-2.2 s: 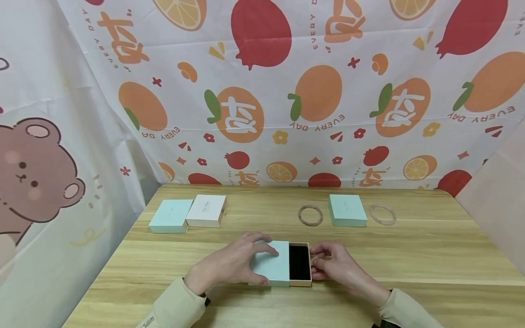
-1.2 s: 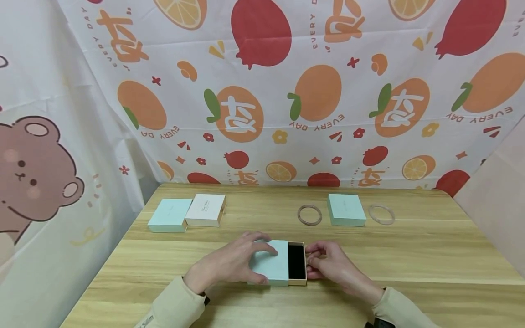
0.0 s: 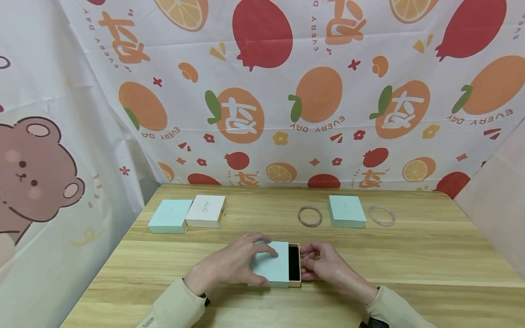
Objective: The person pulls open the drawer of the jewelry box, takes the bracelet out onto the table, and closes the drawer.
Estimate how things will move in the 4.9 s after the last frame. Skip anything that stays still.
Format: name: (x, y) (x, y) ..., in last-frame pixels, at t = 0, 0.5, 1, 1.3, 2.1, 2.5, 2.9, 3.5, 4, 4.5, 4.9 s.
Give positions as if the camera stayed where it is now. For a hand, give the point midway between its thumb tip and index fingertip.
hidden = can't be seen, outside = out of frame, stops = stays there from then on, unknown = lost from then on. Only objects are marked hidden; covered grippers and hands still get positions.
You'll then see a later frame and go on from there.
mint green jewelry box: (273, 264) (273, 263) (272, 263) (272, 263) (270, 264) (270, 263) (269, 263) (269, 264) (270, 263) (272, 258) (275, 243)
right hand: (287, 261) (287, 261) (286, 261) (284, 260) (280, 261) (276, 259) (276, 260) (274, 260) (279, 257) (294, 256) (300, 255)

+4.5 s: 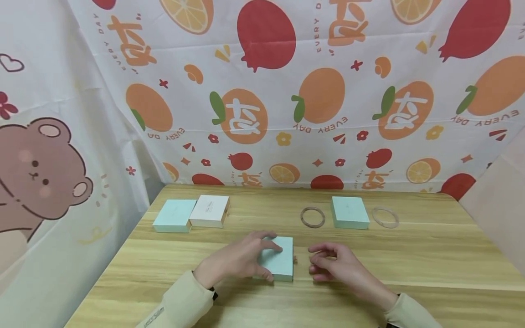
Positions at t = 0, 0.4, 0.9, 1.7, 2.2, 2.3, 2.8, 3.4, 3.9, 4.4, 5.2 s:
mint green jewelry box: (275, 258) (277, 242) (278, 234) (280, 222) (281, 216) stops
left hand: (263, 267) (266, 251) unknown
right hand: (296, 256) (302, 255) (305, 255) (308, 257) (309, 257) (311, 256) stops

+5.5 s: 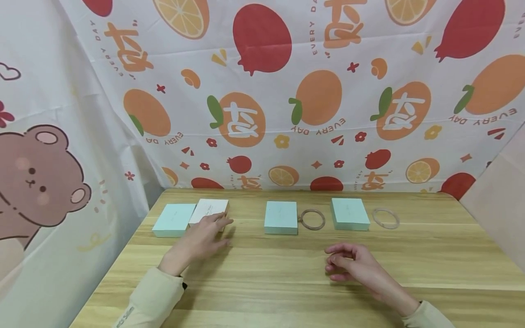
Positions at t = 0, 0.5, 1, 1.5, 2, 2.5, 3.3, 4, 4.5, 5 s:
white jewelry box: (208, 215) (209, 216) (214, 227) (220, 240) (226, 248) (225, 247) (229, 250) (244, 260) (255, 268) (257, 267)
left hand: (216, 233) (218, 236) (223, 245) (231, 254) (231, 261) (217, 250) (220, 253) (235, 263) (246, 271) (248, 271)
right hand: (314, 257) (315, 256) (315, 257) (315, 258) (315, 258) (316, 259) (316, 261) (313, 262) (311, 263) (306, 264)

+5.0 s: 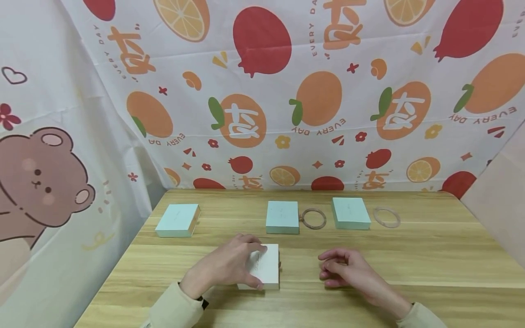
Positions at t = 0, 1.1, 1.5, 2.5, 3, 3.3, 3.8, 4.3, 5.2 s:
right hand: (308, 263) (276, 261) (268, 260) (265, 259) (265, 261) (265, 261) (265, 262) (265, 262) (270, 261)

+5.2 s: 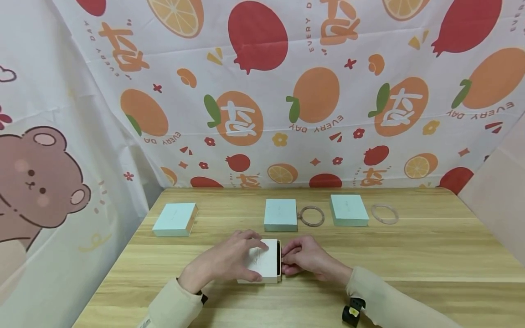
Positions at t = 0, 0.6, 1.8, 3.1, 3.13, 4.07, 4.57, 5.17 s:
right hand: (268, 259) (273, 259) (278, 259) (283, 257) (283, 257) (288, 256) stops

